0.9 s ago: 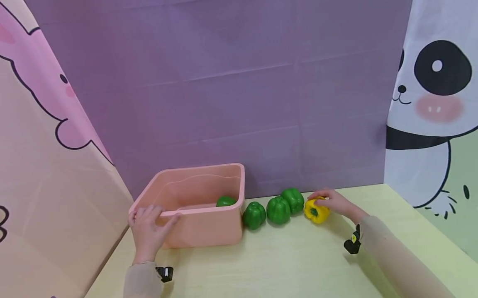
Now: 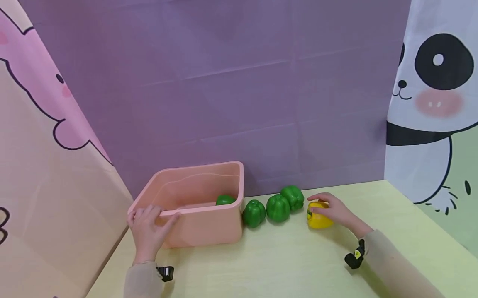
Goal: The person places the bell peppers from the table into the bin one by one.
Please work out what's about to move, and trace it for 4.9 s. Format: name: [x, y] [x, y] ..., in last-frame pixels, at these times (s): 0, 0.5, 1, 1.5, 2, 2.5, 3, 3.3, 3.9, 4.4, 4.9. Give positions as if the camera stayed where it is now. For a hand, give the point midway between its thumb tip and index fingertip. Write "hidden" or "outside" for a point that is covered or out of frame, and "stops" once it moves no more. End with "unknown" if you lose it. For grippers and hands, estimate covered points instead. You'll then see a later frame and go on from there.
right hand: [301, 203] [298, 214] [295, 214] [296, 211] [296, 208] [300, 204] stops

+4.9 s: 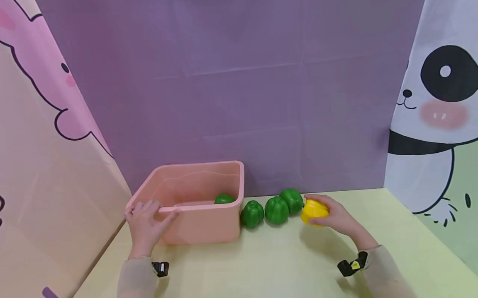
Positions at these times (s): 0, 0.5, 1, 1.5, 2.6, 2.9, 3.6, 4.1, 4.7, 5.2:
yellow bell pepper: [314, 213] [310, 210] [306, 208] [298, 204] [282, 192] [276, 190] [267, 184] [262, 184] [256, 180] [248, 180]
right hand: [298, 207] [295, 205] [291, 204] [283, 200] [266, 189] [261, 187] [252, 181] [247, 181] [241, 177] [235, 177]

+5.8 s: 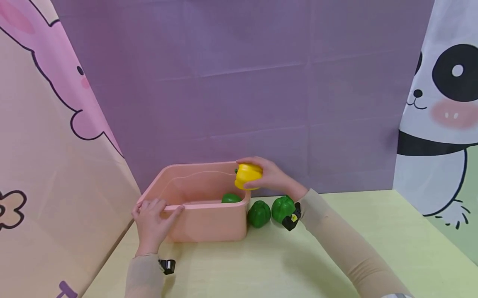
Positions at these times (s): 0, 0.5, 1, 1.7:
yellow bell pepper: [248, 176] [240, 175] [233, 181] [229, 190]
right hand: [234, 174] [226, 171] [220, 177] [214, 187]

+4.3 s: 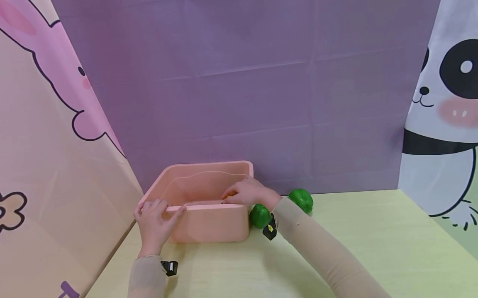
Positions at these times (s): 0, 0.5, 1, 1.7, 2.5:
right hand: [218, 199] [219, 195] [224, 195] [250, 190] [266, 200]

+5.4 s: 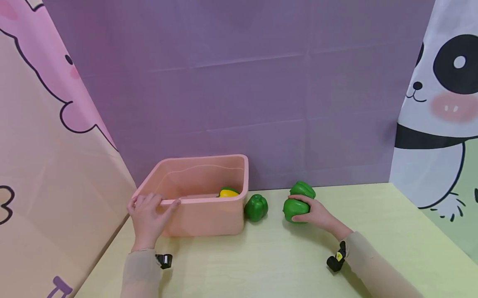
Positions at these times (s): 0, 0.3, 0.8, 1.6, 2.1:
green bell pepper: [296, 210] [296, 205] [289, 194] [284, 184] [282, 185]
right hand: [283, 205] [283, 200] [276, 190] [271, 181] [268, 182]

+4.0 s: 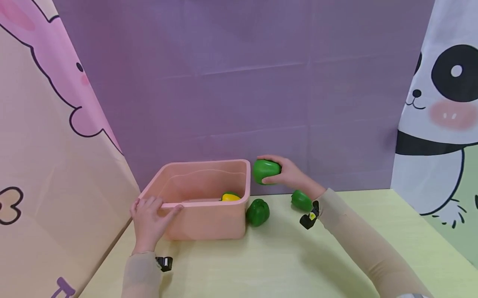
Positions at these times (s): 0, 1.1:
green bell pepper: [267, 171] [250, 159]
right hand: [253, 169] [237, 157]

